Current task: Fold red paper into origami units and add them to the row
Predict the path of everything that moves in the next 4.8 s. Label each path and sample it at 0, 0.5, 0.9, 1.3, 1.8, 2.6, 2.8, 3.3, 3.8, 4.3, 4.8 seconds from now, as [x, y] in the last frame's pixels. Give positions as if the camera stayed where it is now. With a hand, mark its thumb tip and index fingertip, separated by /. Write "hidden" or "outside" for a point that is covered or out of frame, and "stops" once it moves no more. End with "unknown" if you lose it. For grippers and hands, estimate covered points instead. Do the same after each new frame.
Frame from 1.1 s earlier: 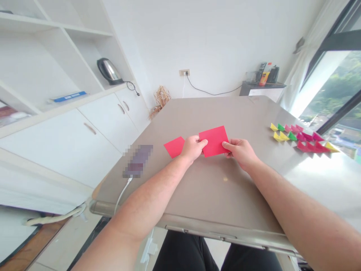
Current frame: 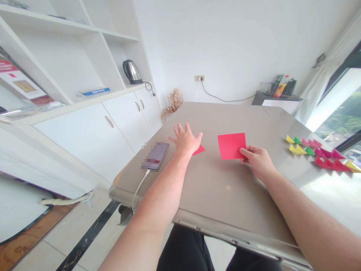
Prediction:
red origami paper sheet: [232, 146] [226, 143] [231, 144] [233, 143] [233, 142] [234, 143] [234, 143] [234, 142] [233, 145] [235, 160] [233, 155]
left hand: [202, 133]/[189, 124] [221, 144]/[220, 143] [227, 148]/[229, 146] [227, 146]/[230, 144] [229, 140]/[225, 142] [227, 139]/[224, 142] [228, 139]/[224, 142] [227, 139]/[224, 142] [227, 140]/[223, 144] [234, 150]/[230, 152] [231, 143]/[229, 140]
right hand: [239, 150]/[241, 155] [241, 151]/[237, 137] [238, 147]/[236, 149] [242, 144]/[243, 147] [242, 145]/[243, 146] [241, 145]/[243, 147] [241, 145]/[244, 147] [241, 145]/[244, 147] [244, 143]/[246, 139] [235, 153]/[237, 157] [234, 148]/[236, 153]

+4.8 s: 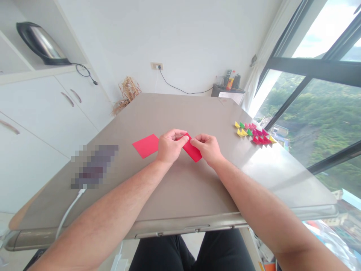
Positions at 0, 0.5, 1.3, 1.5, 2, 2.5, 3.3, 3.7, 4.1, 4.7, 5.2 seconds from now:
red origami paper sheet: [191, 148] [191, 148] [191, 146] [189, 147] [190, 149] [190, 150] [194, 146] [200, 141] [201, 139] [191, 145] [190, 149]
left hand: [189, 137]/[187, 133] [189, 137]/[187, 133] [192, 139]/[190, 137] [192, 140]/[191, 140] [190, 137]/[187, 141] [187, 135]/[185, 139] [193, 140]/[190, 145] [192, 147]/[191, 150] [194, 145]/[193, 146] [187, 141]/[187, 145] [188, 145]/[188, 148]
right hand: [191, 141]/[194, 145] [191, 141]/[194, 145] [193, 141]/[197, 144] [193, 141]/[195, 144] [193, 139]/[196, 144] [193, 139]/[197, 144] [198, 135]/[203, 141] [207, 130]/[210, 136] [207, 130]/[210, 136] [197, 138]/[197, 132] [194, 144]/[194, 147]

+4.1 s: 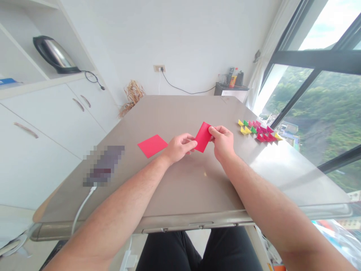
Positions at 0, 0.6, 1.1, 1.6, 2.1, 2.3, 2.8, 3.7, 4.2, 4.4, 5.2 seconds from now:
red origami paper sheet: [203, 137] [193, 143] [193, 148] [190, 142] [193, 144] [193, 147] [198, 140] [190, 147] [188, 148] stops
left hand: [197, 144]/[196, 144] [190, 140]/[189, 144] [190, 143]/[191, 147] [183, 139]/[183, 142] [190, 141]/[189, 140] [191, 140]/[190, 143] [182, 137]/[181, 141] [191, 141]/[192, 145] [189, 141]/[190, 144] [189, 141]/[190, 144] [192, 143]/[191, 146]
right hand: [209, 128]/[212, 134] [199, 137]/[199, 131] [197, 142]/[196, 146] [206, 136]/[206, 138] [199, 138]/[198, 141] [197, 140]/[196, 143] [205, 134]/[205, 138] [196, 142]/[194, 141] [196, 145]/[190, 142] [196, 143]/[191, 143] [194, 146]/[195, 141]

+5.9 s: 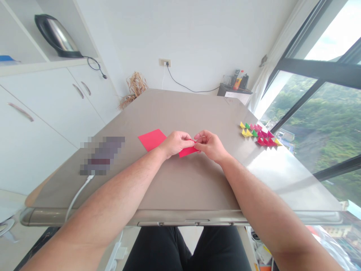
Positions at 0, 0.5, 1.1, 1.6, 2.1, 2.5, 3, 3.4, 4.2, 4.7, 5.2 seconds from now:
red origami paper sheet: [190, 150] [189, 148] [188, 146] [189, 149] [189, 150] [190, 151] [189, 154] [187, 153] [188, 145] [192, 154] [194, 142]
left hand: [195, 144]/[191, 146] [192, 142]/[189, 145] [191, 142]/[187, 144] [194, 144]/[190, 147] [194, 144]/[191, 146] [194, 144]/[191, 147] [193, 146]/[191, 148] [191, 144]/[191, 147] [191, 137]/[188, 140] [191, 149]/[189, 149] [194, 142]/[191, 141]
right hand: [195, 146]/[196, 140] [195, 144]/[197, 140] [199, 143]/[198, 140] [196, 146]/[197, 149] [197, 147]/[198, 150] [198, 147]/[198, 151] [197, 150]/[197, 153] [198, 148]/[198, 151] [198, 140]/[198, 142] [199, 143]/[199, 146] [195, 144]/[196, 134]

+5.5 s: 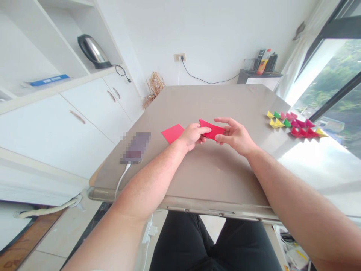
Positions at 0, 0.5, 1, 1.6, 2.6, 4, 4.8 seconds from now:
left hand: [212, 130]/[210, 132] [213, 129]/[208, 132] [216, 128]/[212, 132] [218, 127]/[218, 128] [218, 131]/[220, 130] [214, 130]/[215, 130] [212, 126]/[210, 128]
right hand: [215, 139]/[214, 124] [216, 141]/[211, 135] [216, 134]/[215, 136] [217, 126]/[222, 125] [217, 128]/[220, 120] [217, 127]/[221, 133] [215, 132]/[218, 136]

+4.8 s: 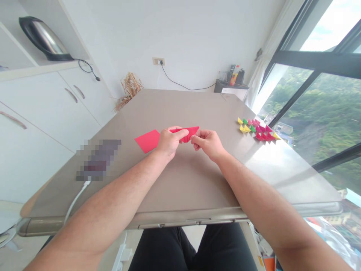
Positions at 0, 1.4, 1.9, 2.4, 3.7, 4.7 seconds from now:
red origami paper sheet: [187, 133] [188, 133] [190, 135] [187, 136] [185, 121] [189, 131]
left hand: [189, 132]/[187, 134] [189, 132]/[187, 134] [191, 133]/[188, 136] [190, 134]/[187, 137] [188, 122]/[184, 125] [190, 131]/[190, 133]
right hand: [192, 139]/[195, 142] [190, 138]/[194, 143] [197, 133]/[196, 140] [195, 132]/[194, 141] [186, 131]/[191, 134] [194, 134]/[189, 130]

